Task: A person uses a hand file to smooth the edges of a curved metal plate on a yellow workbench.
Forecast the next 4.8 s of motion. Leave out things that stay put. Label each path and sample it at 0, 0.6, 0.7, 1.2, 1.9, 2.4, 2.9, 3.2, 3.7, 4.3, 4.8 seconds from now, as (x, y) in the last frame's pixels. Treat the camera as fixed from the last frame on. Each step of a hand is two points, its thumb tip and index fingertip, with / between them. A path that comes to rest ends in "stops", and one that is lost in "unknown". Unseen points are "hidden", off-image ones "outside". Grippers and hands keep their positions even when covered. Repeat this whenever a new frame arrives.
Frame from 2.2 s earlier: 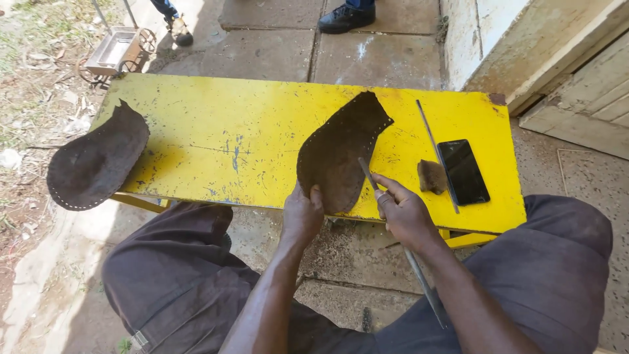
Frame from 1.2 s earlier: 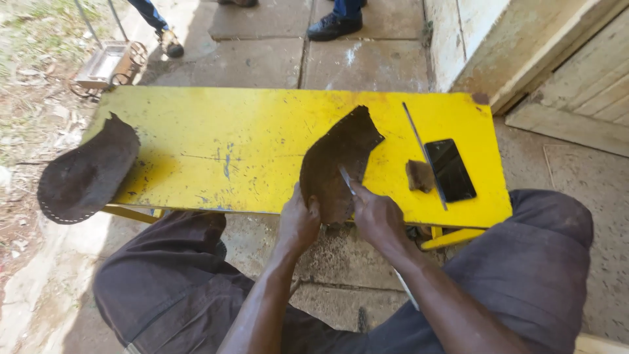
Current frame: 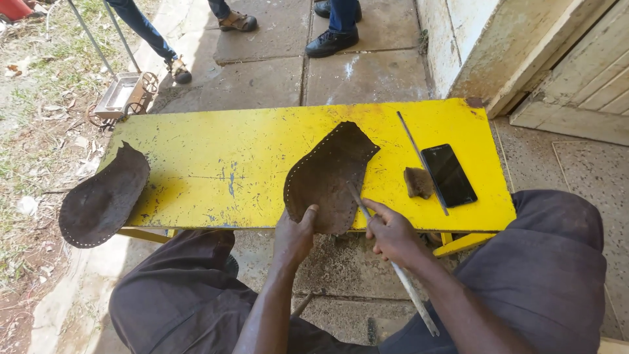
curved dark brown plate with perforated edges: (329, 177) (322, 182) (320, 174) (325, 172) (321, 170) (309, 151) (272, 151) (207, 144) (207, 148) (217, 149) (222, 150)
long flat metal file blade: (392, 259) (388, 247) (384, 242) (380, 250) (373, 268) (407, 245) (415, 234) (408, 214) (379, 156) (392, 175) (389, 178)
left hand: (318, 205)/(312, 207) (296, 201)/(293, 202) (301, 197)/(304, 194) (310, 205)/(303, 192) (313, 204)/(307, 190) (264, 180)/(271, 158) (248, 175)/(244, 168) (211, 190)/(206, 192) (220, 189)/(219, 190) (226, 188)/(231, 192) (226, 191)/(231, 194)
right hand: (375, 220)/(367, 203) (369, 228)/(355, 209) (367, 222)/(354, 204) (363, 220)/(357, 199) (358, 238)/(345, 224) (401, 208)/(394, 187) (410, 202)/(413, 175) (401, 185)/(401, 163) (369, 148)/(367, 126) (384, 137)/(382, 123) (383, 177)/(394, 165)

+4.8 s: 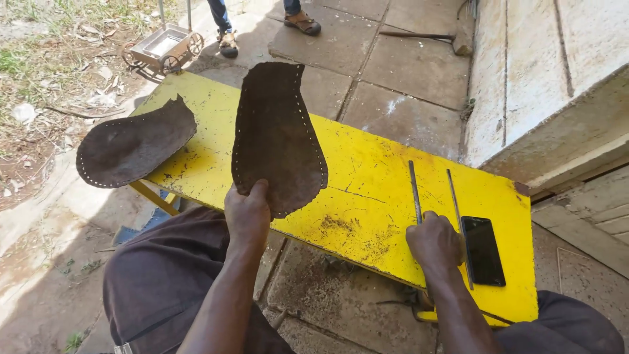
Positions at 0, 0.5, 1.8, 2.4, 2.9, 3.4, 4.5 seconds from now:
curved dark brown plate with perforated edges: (275, 141) (280, 140) (266, 129) (267, 133) (292, 151) (309, 171) (317, 206)
long flat metal file blade: (421, 228) (427, 215) (361, 211) (380, 241) (400, 244) (400, 244) (394, 263)
left hand: (263, 182)/(265, 187) (265, 178)/(267, 186) (254, 172)/(251, 177) (258, 174)/(252, 173) (277, 180)/(271, 183) (293, 199)/(291, 199) (295, 212)/(288, 206)
right hand: (413, 225)/(426, 217) (418, 214)/(424, 216) (347, 208)/(349, 213) (379, 243)/(377, 250) (445, 216)/(428, 214) (459, 222)/(475, 199) (371, 267)/(376, 249)

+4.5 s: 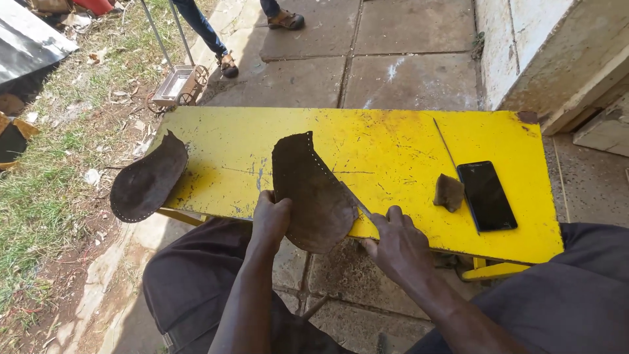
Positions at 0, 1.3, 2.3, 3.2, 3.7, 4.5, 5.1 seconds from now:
curved dark brown plate with perforated edges: (311, 193) (335, 185) (339, 183) (344, 189) (344, 184) (331, 195) (330, 195)
long flat metal file blade: (385, 229) (390, 274) (399, 277) (384, 300) (383, 290) (374, 297) (378, 304)
left hand: (290, 204)/(286, 200) (318, 196)/(314, 175) (328, 210)/(327, 196) (328, 214)/(326, 203) (334, 214)/(328, 201) (323, 219)/(323, 208) (325, 217)/(324, 213)
right hand: (372, 238)/(377, 220) (384, 241)/(374, 212) (381, 241)/(373, 214) (371, 259)/(365, 234) (369, 251)/(371, 222) (365, 260)/(362, 229) (367, 258)/(364, 236)

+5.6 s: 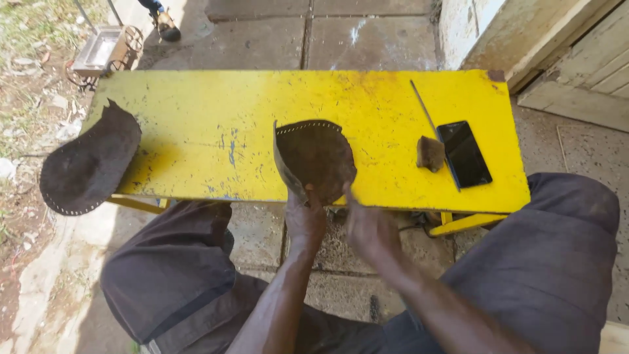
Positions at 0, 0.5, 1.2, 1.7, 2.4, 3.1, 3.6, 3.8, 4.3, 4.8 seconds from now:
long flat metal file blade: (375, 251) (376, 233) (382, 263) (376, 262) (366, 260) (375, 248) (373, 248) (390, 225) (385, 244) (383, 253)
right hand: (357, 217)/(350, 189) (357, 208)/(349, 188) (356, 225)/(349, 200) (352, 228)/(347, 199) (353, 211)/(346, 191) (356, 207)/(350, 189) (355, 205)/(351, 182) (363, 198)/(355, 177) (359, 214)/(350, 194) (356, 220)/(349, 195)

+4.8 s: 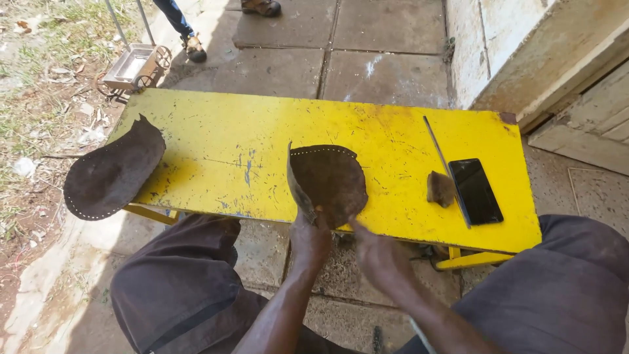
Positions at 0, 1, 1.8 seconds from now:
long flat metal file blade: (387, 277) (383, 282) (404, 257)
right hand: (362, 241)/(356, 215) (365, 235)/(358, 214) (381, 216)/(374, 193)

